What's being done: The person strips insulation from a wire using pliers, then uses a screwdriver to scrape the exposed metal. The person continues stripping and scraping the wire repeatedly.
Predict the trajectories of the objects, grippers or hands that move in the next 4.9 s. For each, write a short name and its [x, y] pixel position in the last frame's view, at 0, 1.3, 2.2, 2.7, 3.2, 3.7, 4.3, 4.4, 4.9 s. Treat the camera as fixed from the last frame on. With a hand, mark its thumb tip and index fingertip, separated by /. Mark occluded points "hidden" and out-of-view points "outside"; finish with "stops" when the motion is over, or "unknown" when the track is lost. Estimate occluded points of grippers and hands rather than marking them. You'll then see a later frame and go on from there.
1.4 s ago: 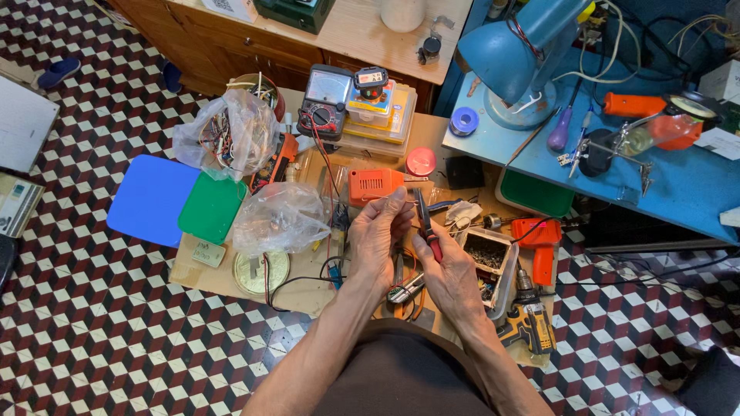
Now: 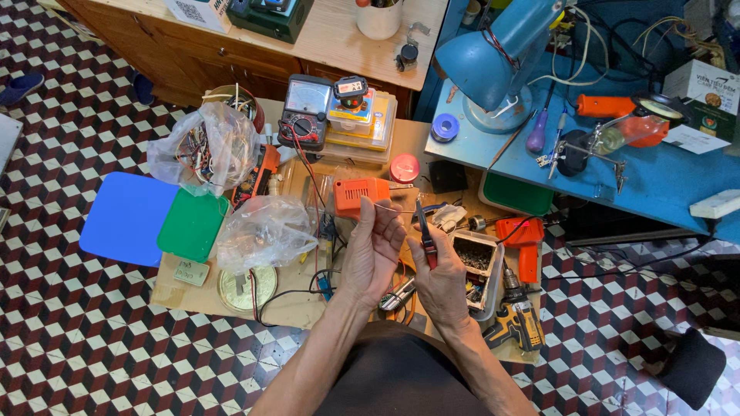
red and black needle-nose pliers: [427, 239] [429, 258] [428, 240] [460, 227] [459, 238] [464, 243] [457, 244] [460, 244] [459, 249]
short copper wire: [393, 209] [403, 239] [403, 215] [418, 221] [412, 225] [422, 221] stops
left hand: [362, 206]/[384, 205] [398, 209]/[395, 232] [388, 211]/[402, 213] [400, 220]/[411, 232] [402, 226]/[426, 222] [415, 228]/[437, 219] [406, 219]/[434, 220] [403, 213]/[435, 222] [412, 224]/[436, 225]
right hand: [410, 242]/[420, 227] [417, 256]/[420, 235] [421, 251]/[436, 221] [433, 231]/[434, 224] [428, 229]/[430, 229] [435, 223]/[445, 226] [430, 227]/[438, 227] [431, 229]/[440, 230] [430, 233]/[438, 233]

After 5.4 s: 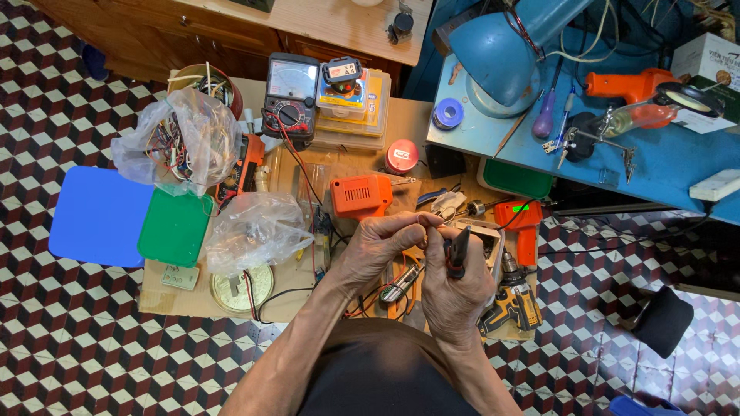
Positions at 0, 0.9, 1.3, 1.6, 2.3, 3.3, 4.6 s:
red and black needle-nose pliers: [457, 254] [470, 241] [483, 244] [446, 267] [438, 259] [456, 275] [460, 262]
short copper wire: [423, 225] [437, 222] [425, 219] [426, 212] [424, 212] [444, 250] [447, 244]
left hand: [419, 232]/[437, 223] [421, 212]/[443, 218] [405, 205]/[418, 205] [397, 202]/[410, 200] [403, 211]/[415, 208] [430, 249]/[434, 247] [437, 244]/[444, 238]
right hand: [431, 234]/[440, 237] [441, 229]/[444, 226] [463, 237]/[454, 224] [438, 269]/[419, 270] [445, 265]/[416, 272] [446, 288]/[426, 285] [444, 269]/[442, 281]

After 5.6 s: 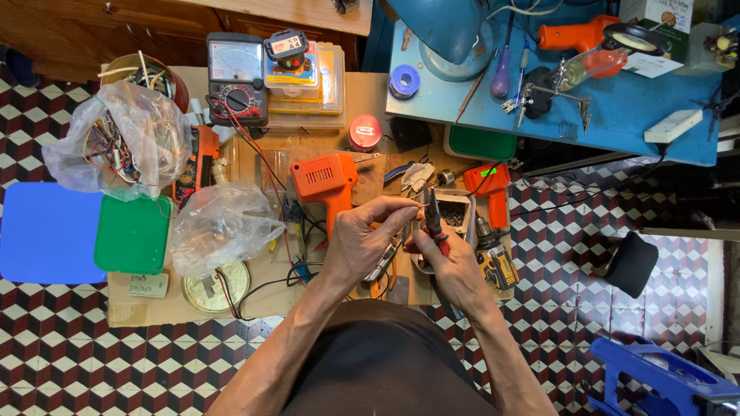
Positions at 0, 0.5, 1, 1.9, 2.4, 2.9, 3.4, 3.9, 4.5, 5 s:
red and black needle-nose pliers: [435, 229] [433, 228] [435, 225] [424, 222] [434, 228] [441, 229] [446, 210] [432, 173] [431, 175] [425, 179]
short copper wire: [421, 209] [414, 207] [413, 205] [400, 196] [407, 196] [425, 198] [409, 194] [399, 193] [390, 188] [390, 189]
left hand: [408, 214]/[413, 204] [401, 213]/[410, 201] [396, 206]/[408, 206] [391, 194]/[400, 194] [400, 198]/[418, 193] [411, 201]/[435, 196] [395, 187]/[400, 192] [388, 198]/[390, 192] [380, 196]/[380, 187] [380, 196]/[378, 187]
right hand: [421, 235]/[410, 232] [419, 236]/[422, 247] [420, 230]/[426, 236] [414, 235]/[409, 219] [416, 237]/[418, 215] [418, 235]/[420, 211] [426, 218]/[421, 218] [405, 182]/[406, 174] [404, 187]/[408, 175] [397, 194]/[401, 180]

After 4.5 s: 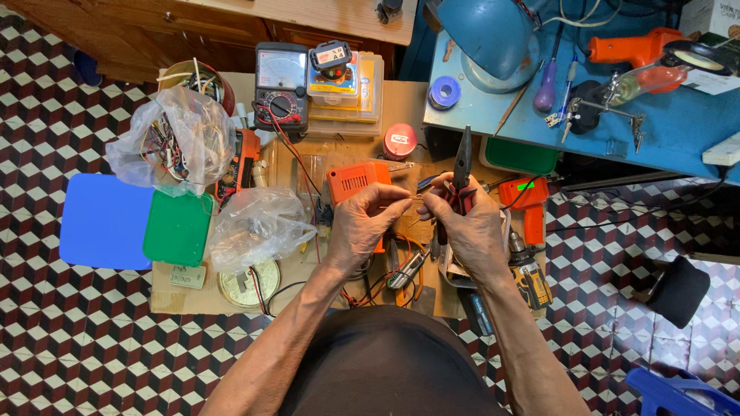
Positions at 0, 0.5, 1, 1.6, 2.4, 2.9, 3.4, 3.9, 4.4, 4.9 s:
left hand: [405, 205]/[406, 196] [405, 206]/[404, 196] [399, 200]/[400, 164] [404, 198]/[404, 174] [408, 201]/[406, 180] [411, 201]/[410, 183] [406, 201]/[409, 199] [400, 199]/[404, 197] [400, 194]/[405, 191] [401, 194]/[405, 190]

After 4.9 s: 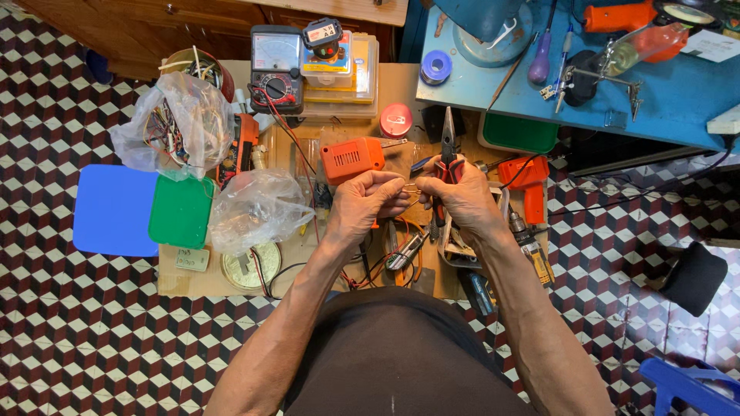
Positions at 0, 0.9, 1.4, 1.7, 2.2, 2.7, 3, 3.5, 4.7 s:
red and black needle-nose pliers: [447, 164] [456, 163] [451, 167] [451, 167] [453, 168] [453, 169] [452, 169] [452, 170] [435, 220]
left hand: [395, 181]/[400, 179] [403, 182]/[412, 184] [405, 180]/[412, 186] [405, 180]/[411, 187] [407, 180]/[413, 188] [407, 181]/[413, 188] [404, 181]/[411, 188] [405, 183]/[408, 192] [398, 177]/[404, 180]
right hand: [420, 180]/[430, 170] [427, 175]/[435, 165] [421, 177]/[430, 168] [421, 179]/[429, 171] [422, 180]/[427, 172] [422, 179]/[428, 171] [421, 180]/[427, 171] [421, 181]/[429, 173] [425, 224]/[422, 241]

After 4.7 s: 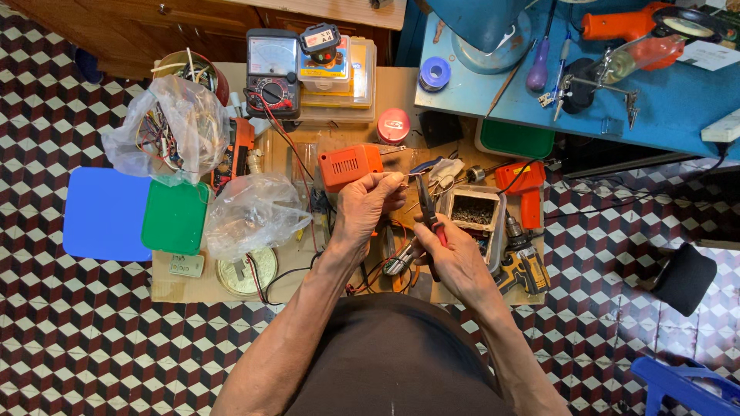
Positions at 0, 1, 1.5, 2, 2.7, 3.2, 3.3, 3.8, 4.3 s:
red and black needle-nose pliers: [431, 221] [423, 231] [461, 167] [445, 205] [419, 200] [420, 200] [420, 200] [422, 204] [420, 209]
short copper wire: [414, 174] [406, 171] [415, 176] [405, 163] [405, 159] [398, 162] [397, 161] [397, 165] [402, 180]
left hand: [395, 177]/[401, 180] [392, 181]/[389, 170] [400, 185]/[400, 164] [387, 160]/[393, 161] [382, 160]/[387, 160] [366, 161]/[387, 159] [366, 162]/[388, 160] [364, 162]/[390, 163] [396, 177]/[401, 182]
right hand: [421, 225]/[418, 241] [410, 234]/[410, 248] [432, 170]/[439, 159] [433, 206]/[429, 211] [410, 207]/[412, 201] [411, 208]/[415, 206] [411, 208]/[414, 207] [411, 209]/[412, 207] [408, 215]/[415, 216]

